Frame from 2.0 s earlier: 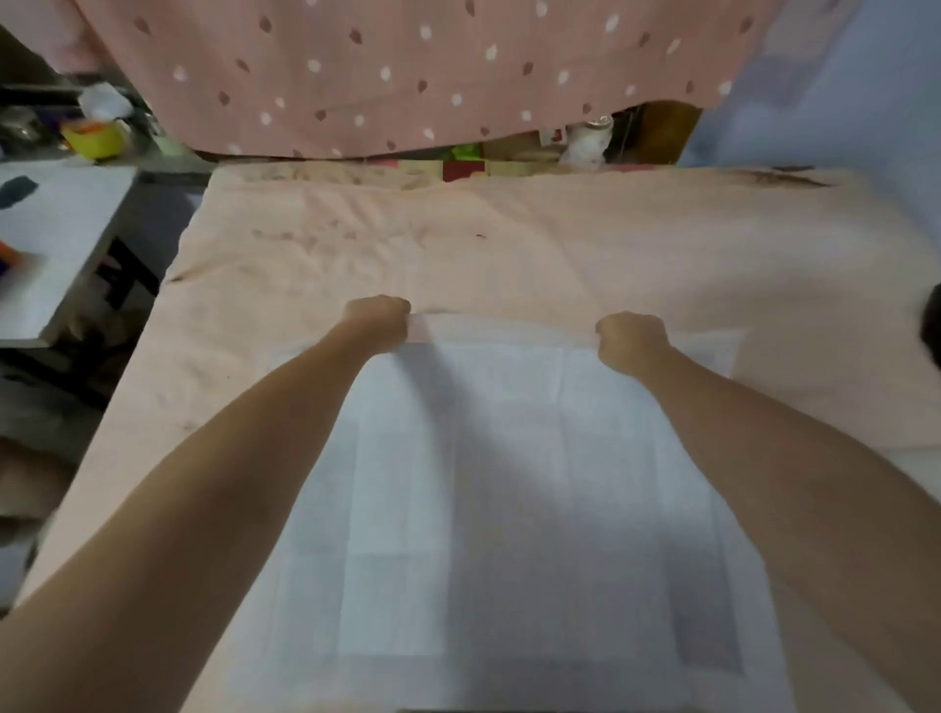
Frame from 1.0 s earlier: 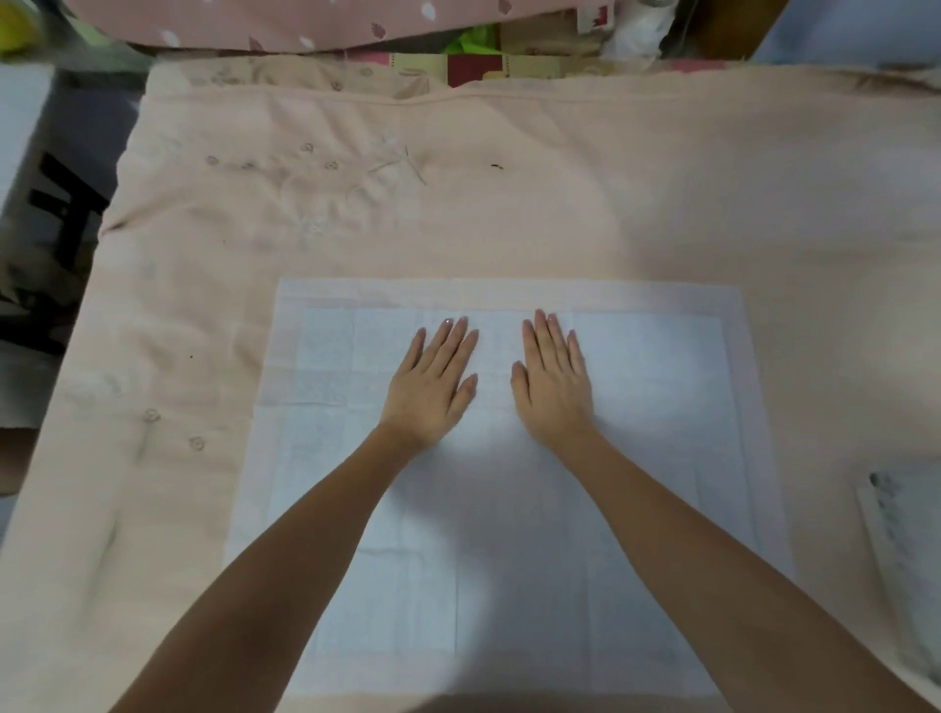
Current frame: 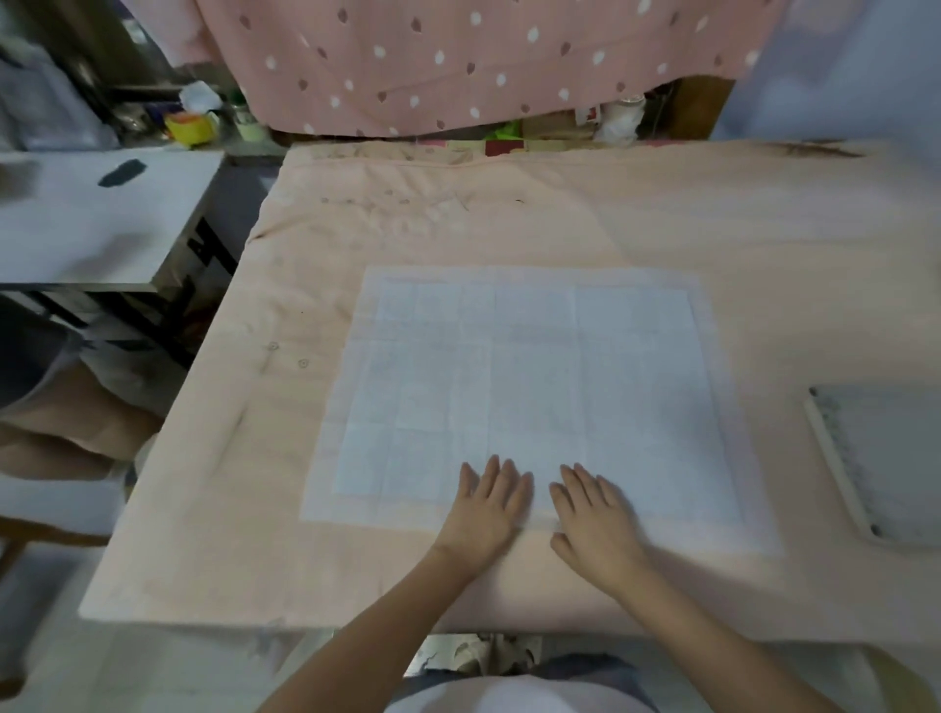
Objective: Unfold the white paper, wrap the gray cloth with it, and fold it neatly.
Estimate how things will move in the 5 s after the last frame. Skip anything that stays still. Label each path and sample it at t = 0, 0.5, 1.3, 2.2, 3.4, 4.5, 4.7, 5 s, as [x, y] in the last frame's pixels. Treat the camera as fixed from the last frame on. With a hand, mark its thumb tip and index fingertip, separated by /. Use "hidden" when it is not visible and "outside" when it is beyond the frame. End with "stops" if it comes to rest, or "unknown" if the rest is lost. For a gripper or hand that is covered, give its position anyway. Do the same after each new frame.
left hand: [506, 533]/[509, 501] [424, 552]/[444, 522] [423, 411]/[424, 408] [515, 452]/[506, 418] [385, 424]/[370, 399] [490, 438]/[480, 405] stops
right hand: [567, 563]/[566, 504] [613, 548]/[603, 529] [644, 428]/[642, 434] [540, 451]/[554, 422] [414, 439]/[426, 399] [614, 443]/[622, 411] [659, 445]/[670, 414] [692, 448]/[707, 419]

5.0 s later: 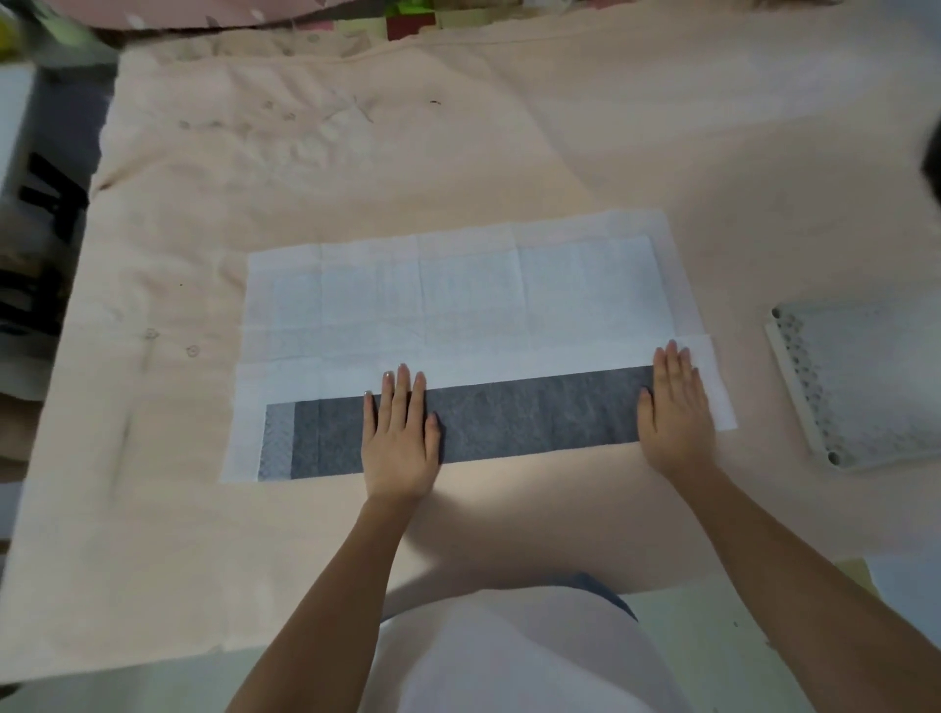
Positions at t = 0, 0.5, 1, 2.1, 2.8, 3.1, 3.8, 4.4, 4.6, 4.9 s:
white sheet with gray cloth backing: [473, 344] [473, 344] [477, 346] [486, 381] stops
left hand: [430, 414]/[416, 377] [410, 299]/[397, 262] [424, 262]/[410, 212] [398, 426]/[398, 402] [441, 344]/[425, 311] [381, 344]/[366, 310] [282, 344]/[250, 316] [413, 364]/[398, 336] stops
right hand: [649, 393]/[664, 357] [516, 288]/[513, 243] [480, 257]/[496, 213] [524, 395]/[536, 384] [465, 346]/[476, 303] [470, 347]/[477, 309] [469, 344]/[478, 306] [472, 343]/[474, 305] [536, 336]/[541, 296] [614, 328]/[622, 293]

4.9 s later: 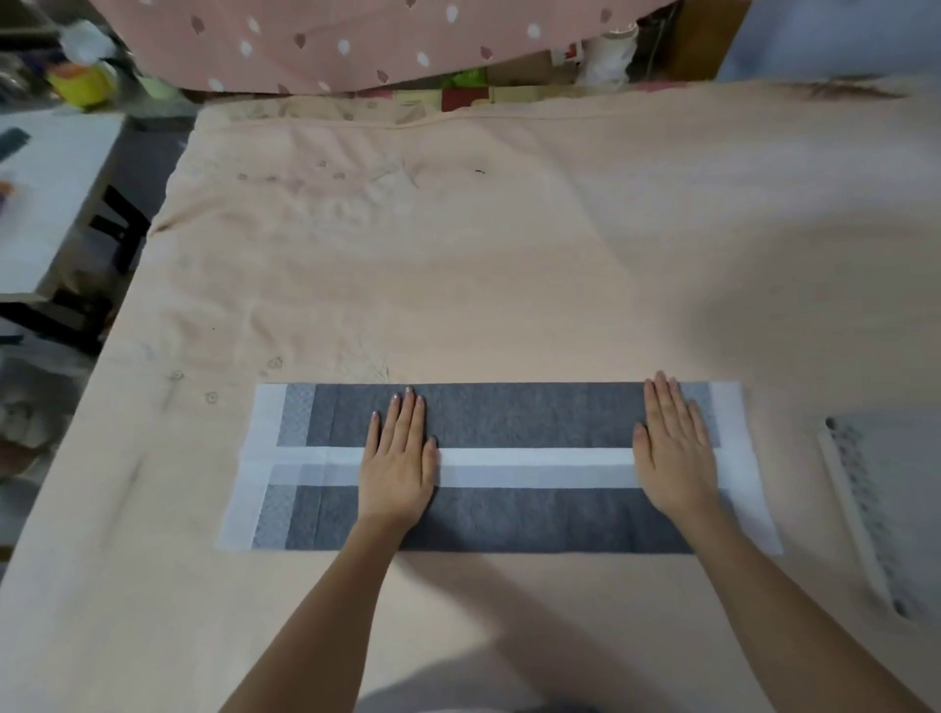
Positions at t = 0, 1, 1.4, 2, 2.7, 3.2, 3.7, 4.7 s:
white sheet with gray cloth backing: [500, 465] [500, 465] [504, 472] [525, 483] [564, 470] [568, 471] stops
left hand: [429, 438]/[415, 397] [286, 467]/[252, 428] [265, 480]/[246, 489] [319, 458]/[322, 473] [425, 473]/[422, 419] [435, 486]/[431, 434] [435, 487]/[431, 443] [457, 468]/[449, 431]
right hand: [644, 423]/[655, 383] [354, 549]/[354, 494] [290, 546]/[291, 508] [330, 519]/[337, 509] [465, 518]/[458, 525] [477, 467]/[476, 489] [482, 403]/[495, 386] [530, 411]/[541, 403]

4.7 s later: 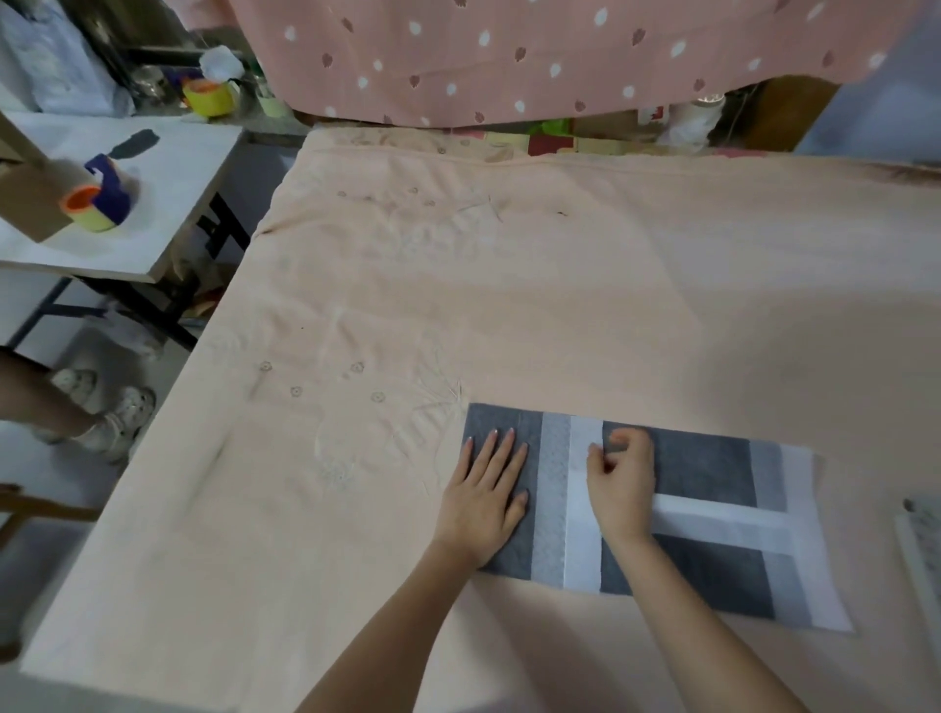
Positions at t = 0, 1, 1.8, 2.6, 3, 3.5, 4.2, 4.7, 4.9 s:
white sheet with gray cloth backing: [635, 510] [635, 510] [635, 510] [600, 512] [522, 506] [511, 500] [456, 497] stops
left hand: [523, 492]/[515, 455] [506, 440]/[492, 406] [496, 498]/[482, 455] [438, 500]/[423, 506] [385, 500]/[347, 455] [476, 525]/[464, 476] [468, 483]/[457, 493] [515, 464]/[501, 416] [515, 468]/[497, 428]
right hand: [599, 447]/[611, 441] [552, 455]/[569, 426] [572, 506]/[587, 473] [584, 558]/[607, 514] [567, 556]/[596, 521] [647, 553]/[671, 580] [460, 529]/[489, 513] [529, 462]/[550, 417] [527, 465]/[550, 421]

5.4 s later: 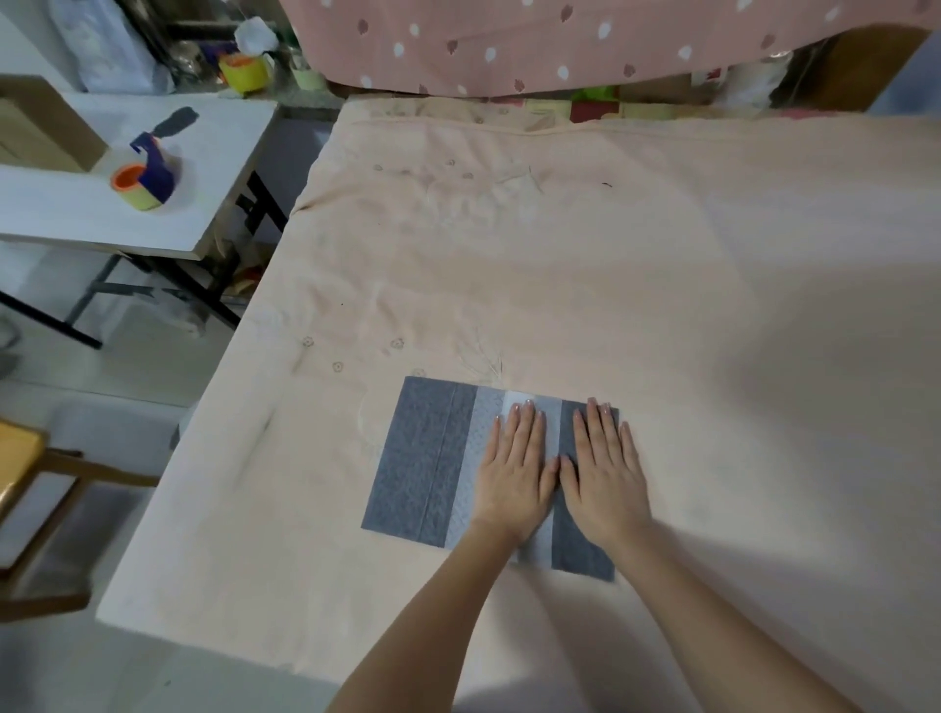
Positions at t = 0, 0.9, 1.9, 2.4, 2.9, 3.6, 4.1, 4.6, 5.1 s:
white sheet with gray cloth backing: [500, 473] [500, 473] [500, 473] [500, 473] [500, 473] [497, 468] [481, 472] [466, 474] [462, 474]
left hand: [553, 458]/[535, 415] [526, 453]/[513, 407] [411, 469]/[452, 412] [380, 461]/[413, 422] [375, 470]/[406, 436] [386, 454]/[405, 426] [372, 481]/[409, 449] [348, 490]/[390, 482] [340, 501]/[372, 488]
right hand: [568, 454]/[585, 408] [543, 455]/[563, 412] [638, 491]/[626, 432] [633, 493]/[597, 475] [639, 498]/[604, 489] [603, 552]/[581, 486] [588, 592]/[565, 495] [545, 593]/[548, 508] [586, 551]/[549, 513]

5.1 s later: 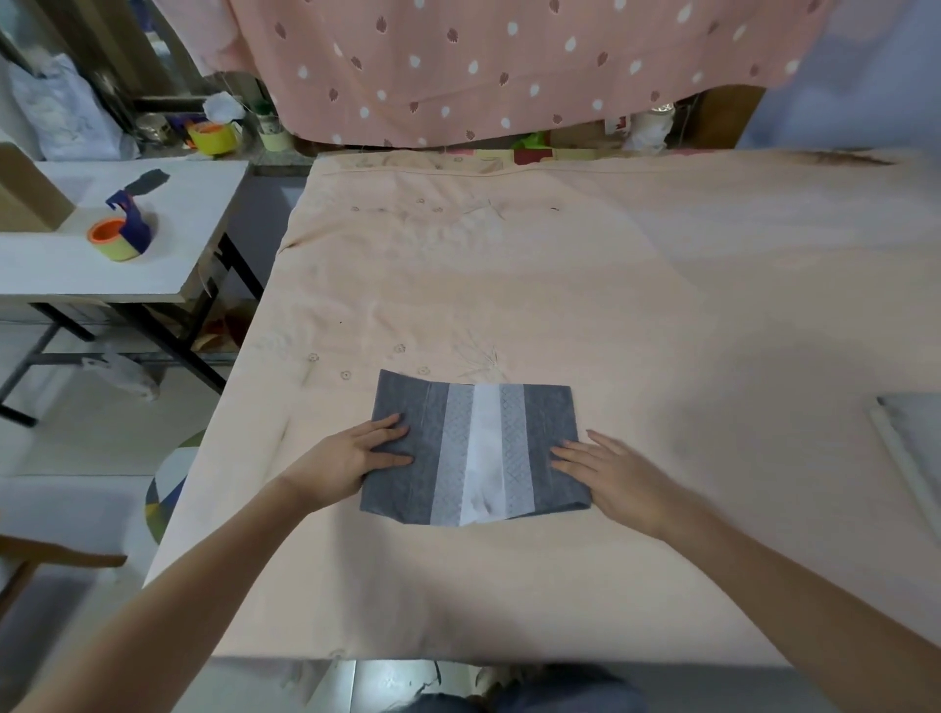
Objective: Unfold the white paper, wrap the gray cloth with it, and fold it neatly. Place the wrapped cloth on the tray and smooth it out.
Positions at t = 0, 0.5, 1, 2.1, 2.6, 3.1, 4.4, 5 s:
white sheet with gray cloth backing: [476, 450] [486, 471] [484, 424] [509, 456] [675, 470] [920, 572] outside outside
left hand: [372, 483]/[403, 464] [386, 503]/[415, 480] [394, 433]/[395, 431] [422, 454]/[424, 439] [597, 434]/[601, 418] [871, 518]/[869, 495] outside outside
right hand: [596, 494]/[560, 466] [597, 506]/[566, 470] [567, 437]/[561, 433] [586, 441]/[581, 435] [788, 494]/[792, 477] outside outside outside

